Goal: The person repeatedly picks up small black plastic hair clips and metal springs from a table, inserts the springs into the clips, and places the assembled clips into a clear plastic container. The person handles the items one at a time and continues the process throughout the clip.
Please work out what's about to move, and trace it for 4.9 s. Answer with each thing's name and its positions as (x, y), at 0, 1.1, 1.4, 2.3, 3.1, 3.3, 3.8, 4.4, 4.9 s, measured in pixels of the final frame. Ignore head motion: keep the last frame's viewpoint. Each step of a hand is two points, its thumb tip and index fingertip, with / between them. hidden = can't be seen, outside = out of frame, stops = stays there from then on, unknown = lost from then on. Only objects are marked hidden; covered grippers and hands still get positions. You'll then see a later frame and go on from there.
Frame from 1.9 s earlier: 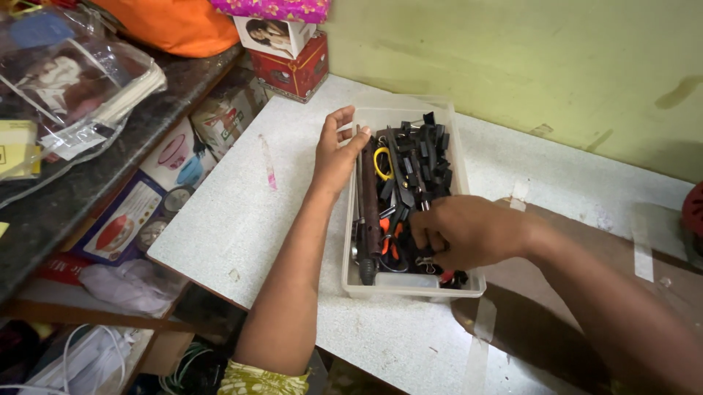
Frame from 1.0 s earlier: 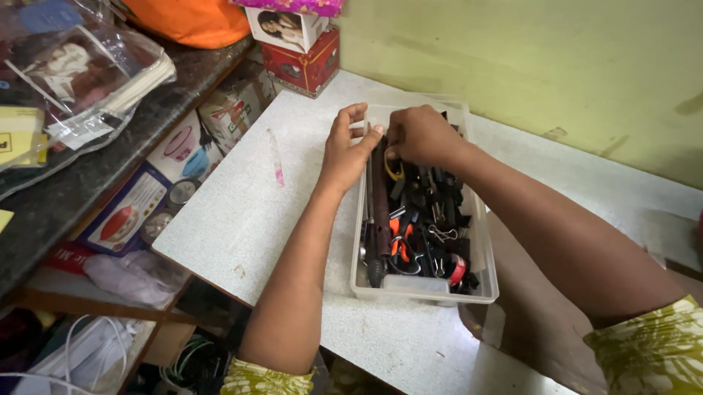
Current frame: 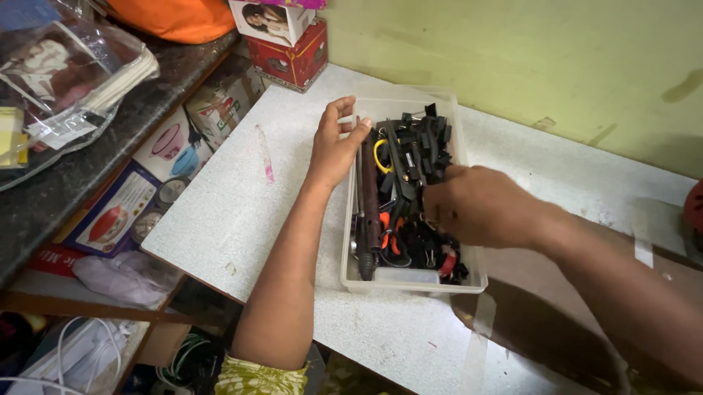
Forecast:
black binder clip with silver handles: hidden (399, 137) (387, 133) (376, 116) (379, 111) (386, 111) (391, 148) (388, 160) (386, 123)
left hand: (369, 122)/(352, 99) (407, 155)/(399, 141) (396, 139)/(379, 142) (385, 117)/(373, 120) (381, 118)/(377, 110) (384, 121)/(379, 115) (379, 136)/(391, 126) (385, 145)/(390, 134) (380, 126)/(383, 121)
right hand: (443, 219)/(435, 213) (415, 144)/(407, 128) (401, 158)/(406, 115) (393, 121)/(399, 109) (391, 133)/(399, 122) (389, 135)/(400, 120) (384, 180)/(386, 106) (399, 167)/(387, 123) (394, 156)/(407, 105)

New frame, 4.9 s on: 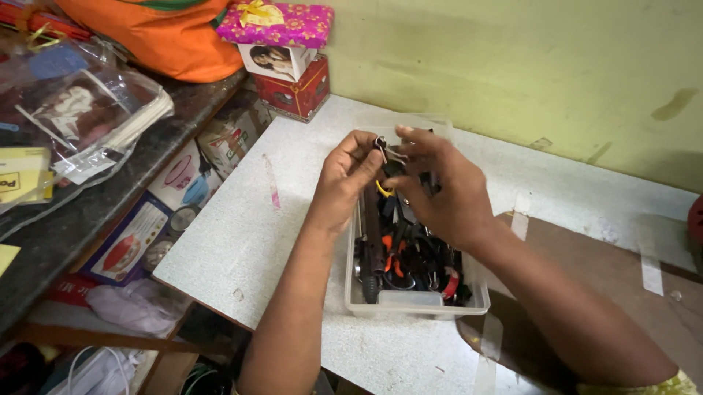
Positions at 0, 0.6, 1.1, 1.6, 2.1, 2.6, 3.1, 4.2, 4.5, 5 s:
black binder clip with silver handles: (386, 148) (394, 153) (394, 161) (389, 147) (396, 157) (396, 166) (400, 164) (406, 172) (408, 173) (393, 162)
left hand: (380, 152)/(383, 146) (395, 158)/(388, 154) (392, 164)/(390, 153) (387, 156)/(382, 144) (387, 160)/(383, 141) (389, 161)/(393, 151) (402, 164)/(406, 151) (398, 174)/(404, 162) (394, 177)/(406, 162) (395, 162)/(393, 154)
right hand: (394, 179)/(404, 133) (409, 171)/(413, 141) (404, 174)/(403, 136) (401, 175)/(399, 138) (393, 186)/(395, 133) (389, 198)/(404, 149) (425, 167)/(417, 165) (417, 173)/(410, 168) (419, 177)/(416, 174) (422, 176)/(417, 168)

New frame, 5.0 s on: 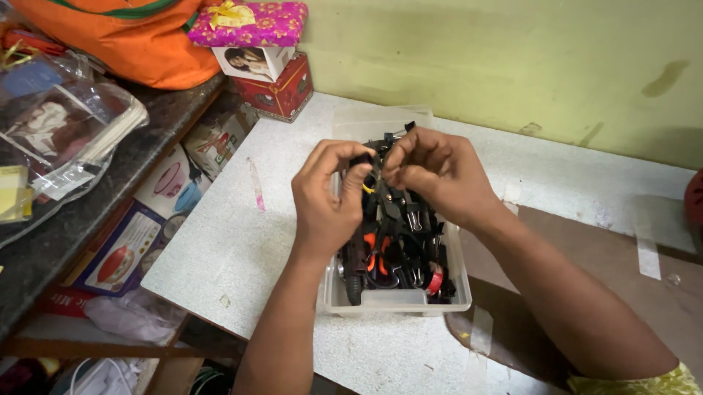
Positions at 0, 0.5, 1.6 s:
black binder clip with silver handles: (368, 160) (364, 154) (313, 130)
left hand: (368, 161)/(366, 153) (357, 152)/(357, 146) (315, 130)/(310, 125)
right hand: (399, 173)/(393, 165) (378, 193)/(376, 168) (366, 167)/(371, 157)

